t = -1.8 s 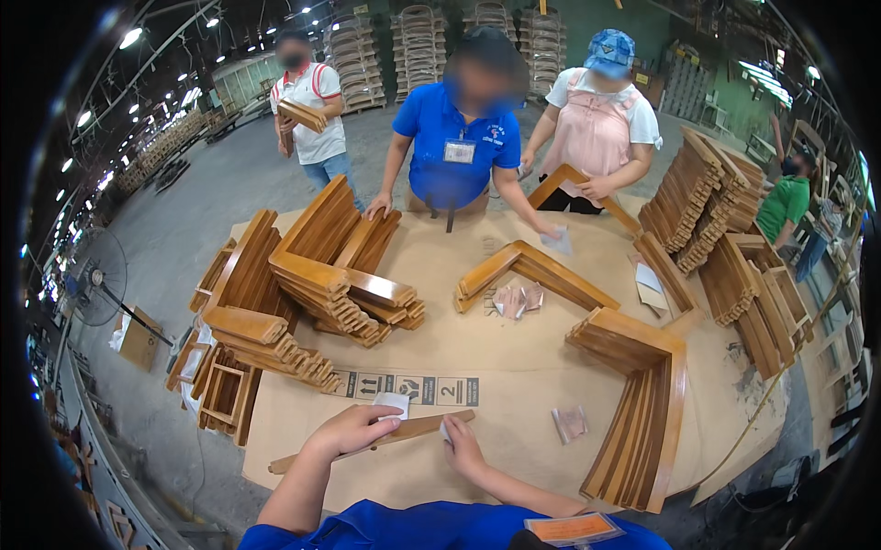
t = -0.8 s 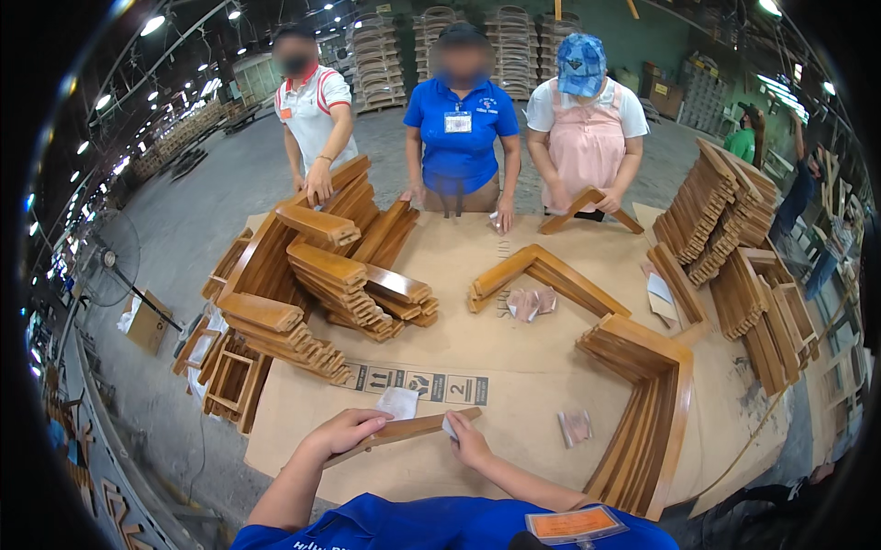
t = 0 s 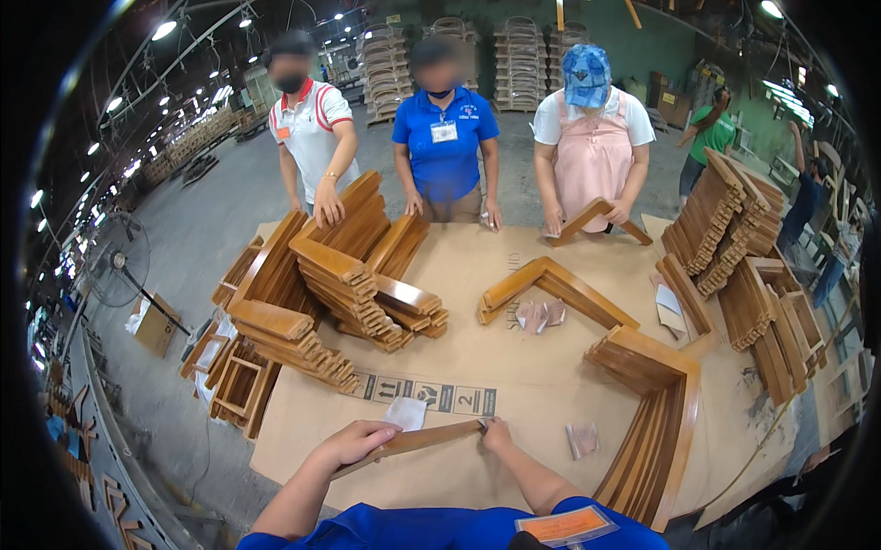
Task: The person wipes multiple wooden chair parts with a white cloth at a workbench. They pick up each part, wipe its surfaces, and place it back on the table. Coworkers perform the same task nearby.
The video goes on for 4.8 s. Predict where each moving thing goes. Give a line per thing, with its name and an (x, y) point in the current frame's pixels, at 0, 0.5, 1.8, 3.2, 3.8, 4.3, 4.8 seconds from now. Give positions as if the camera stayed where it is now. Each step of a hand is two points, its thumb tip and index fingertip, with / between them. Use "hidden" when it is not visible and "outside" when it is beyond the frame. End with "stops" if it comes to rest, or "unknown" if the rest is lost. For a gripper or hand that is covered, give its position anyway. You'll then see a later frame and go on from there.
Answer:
L-shaped wooden chair part: (402, 441) (409, 443) (503, 450) (436, 451) (433, 445) stops
small white cloth: (483, 425) (425, 446) (532, 447) (452, 464) (462, 455) (459, 461) (449, 460)
left hand: (390, 433)/(399, 433) (414, 425)/(418, 420) (473, 470)/(464, 419) (441, 464)/(444, 452) (437, 461)/(439, 448) stops
right hand: (486, 433)/(483, 421) (434, 457)/(425, 428) (507, 474)/(506, 437) (457, 471)/(443, 449) (455, 471)/(443, 447) (449, 480)/(443, 453) (453, 478)/(441, 451)

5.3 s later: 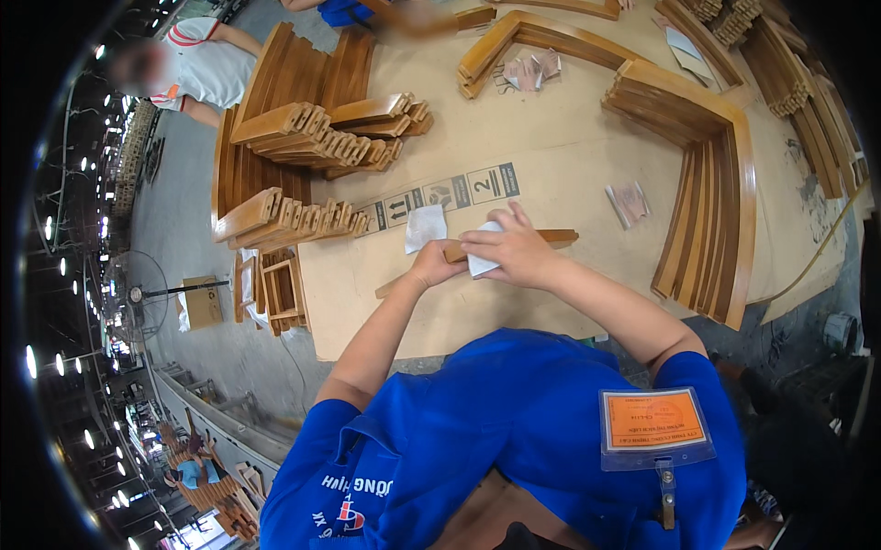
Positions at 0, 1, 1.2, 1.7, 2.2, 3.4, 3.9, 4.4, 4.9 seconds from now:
L-shaped wooden chair part: (458, 250) (468, 258) (468, 258) (486, 248) (478, 232) (477, 231) (475, 237) (470, 238) (468, 240)
small white cloth: (483, 253) (491, 273) (484, 269) (518, 253) (542, 235) (549, 181) (506, 237) (489, 249) (487, 247)
left hand: (469, 267)/(465, 254) (473, 270)/(474, 252) (485, 266)/(487, 246) (487, 264)/(487, 245) (483, 247)/(474, 234) stops
right hand: (495, 272)/(474, 245) (496, 283)/(475, 258) (498, 287)/(475, 261) (519, 270)/(500, 240) (544, 254)/(534, 220) (563, 198)/(543, 166) (523, 247)/(501, 210) (504, 266)/(485, 236) (505, 262)/(496, 230)

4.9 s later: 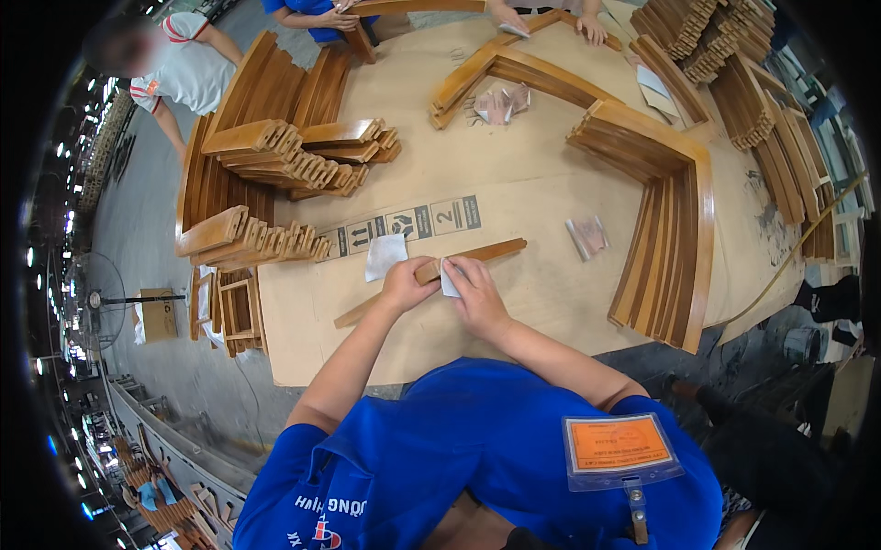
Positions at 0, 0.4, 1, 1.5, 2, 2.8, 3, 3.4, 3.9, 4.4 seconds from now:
L-shaped wooden chair part: (429, 271) (429, 270) (442, 267) (446, 272) (449, 265) (447, 283) (446, 282) (447, 279) (447, 277) (362, 259)
small white cloth: (449, 279) (450, 278) (505, 258) (515, 260) (482, 278) (564, 271) (554, 297) stops
left hand: (443, 281)/(436, 266) (442, 280)/(435, 264) (448, 279)/(436, 261) (451, 269)/(449, 267) (448, 260)/(448, 260) (456, 293)/(450, 272) (455, 293)/(449, 272) (456, 290)/(449, 270) (456, 289)/(451, 266) (353, 277)/(356, 228)
right hand: (466, 294)/(459, 262) (470, 288)/(457, 262) (509, 269)/(500, 243) (521, 259)/(514, 251) (484, 289)/(469, 268) (563, 269)/(561, 260) (554, 296)/(550, 288) (559, 302)/(555, 293) stops

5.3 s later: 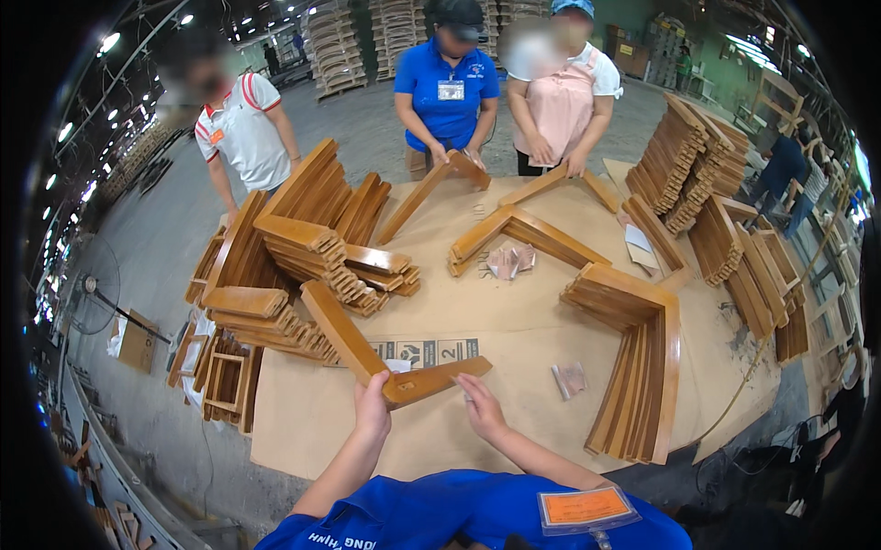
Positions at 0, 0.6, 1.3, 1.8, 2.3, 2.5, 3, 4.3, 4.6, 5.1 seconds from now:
small white cloth: (463, 386) (445, 401) (446, 401) (448, 402) (448, 403) (450, 401) (449, 406) (469, 384) (459, 394) (456, 396)
left hand: (382, 372)/(381, 365) (387, 373)/(386, 364) (397, 374)/(394, 364) (398, 373)/(397, 364) (400, 372)/(398, 362) (402, 372)/(400, 363) (404, 375)/(399, 364) (383, 348)/(386, 346) (381, 355)/(384, 353) (377, 360)/(378, 356)
right hand: (468, 403)/(460, 381) (446, 418)/(435, 388) (449, 418)/(438, 389) (449, 419)/(439, 389) (451, 420)/(441, 389) (453, 419)/(442, 389) (454, 412)/(442, 389) (471, 390)/(463, 374) (459, 400)/(455, 379) (458, 407)/(454, 381)

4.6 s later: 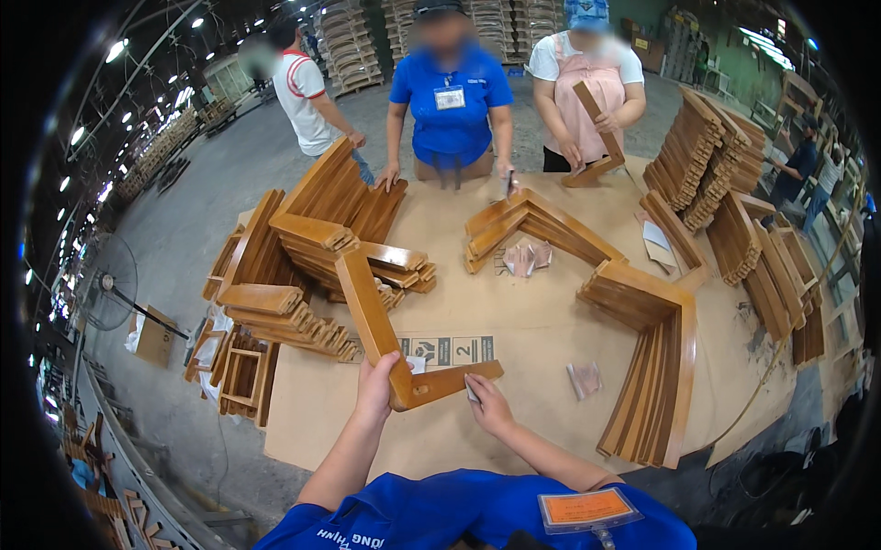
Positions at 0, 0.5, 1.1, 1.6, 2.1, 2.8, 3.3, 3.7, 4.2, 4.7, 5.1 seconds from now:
L-shaped wooden chair part: (402, 388) (398, 388) (397, 388) (392, 386) (392, 366) (403, 361) (400, 366) (399, 364) (404, 365) (391, 375) (377, 381)
small white cloth: (472, 392) (470, 394) (467, 392) (470, 381) (501, 346) (438, 384) (440, 382) (420, 406) (449, 381) (439, 385) (449, 378)
left hand: (394, 352)/(397, 350) (389, 357)/(391, 353) (387, 356)/(390, 353) (381, 351)/(383, 350) (382, 331)/(385, 330) (390, 319)/(394, 319) (384, 316)/(393, 322) (388, 324)/(392, 330) (391, 329)/(391, 327) (381, 340)/(381, 338) (362, 345)/(369, 345)
right hand: (472, 398)/(468, 377) (470, 404)/(467, 379) (471, 403)/(467, 379) (476, 390)/(463, 374) (502, 338)/(495, 323) (440, 395)/(434, 366) (436, 394)/(424, 363) (437, 407)/(421, 379) (452, 385)/(443, 361) (443, 399)/(428, 369) (452, 392)/(445, 367)

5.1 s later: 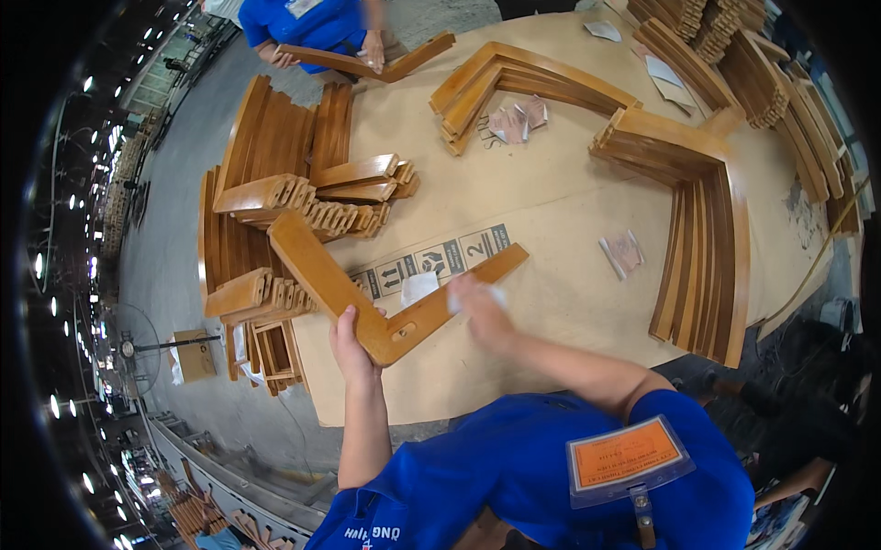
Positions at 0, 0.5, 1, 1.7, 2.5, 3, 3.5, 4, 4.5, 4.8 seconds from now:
L-shaped wooden chair part: (381, 340) (380, 340) (396, 327) (397, 311) (461, 330) (458, 320) (463, 316) (467, 316) (469, 312) (476, 312)
small white cloth: (464, 297) (482, 281) (447, 344) (548, 225) (490, 344) (490, 339) (492, 338) (499, 343) (502, 339) (511, 339)
left hand: (348, 308)/(358, 300) (349, 311)/(361, 304) (367, 293)/(371, 286) (400, 346)/(400, 299) (436, 355)/(422, 329) (418, 347)/(406, 320) (446, 335)/(430, 298) (458, 331)/(446, 305) (465, 328)/(459, 303) (472, 329)/(468, 306)
right hand: (473, 311)/(455, 286) (494, 292)/(483, 264) (470, 341)/(448, 320) (546, 237)/(548, 213) (491, 354)/(457, 298) (489, 351)/(459, 301) (494, 349)/(464, 299) (506, 356)/(471, 303) (509, 352)/(474, 301) (524, 349)/(482, 301)

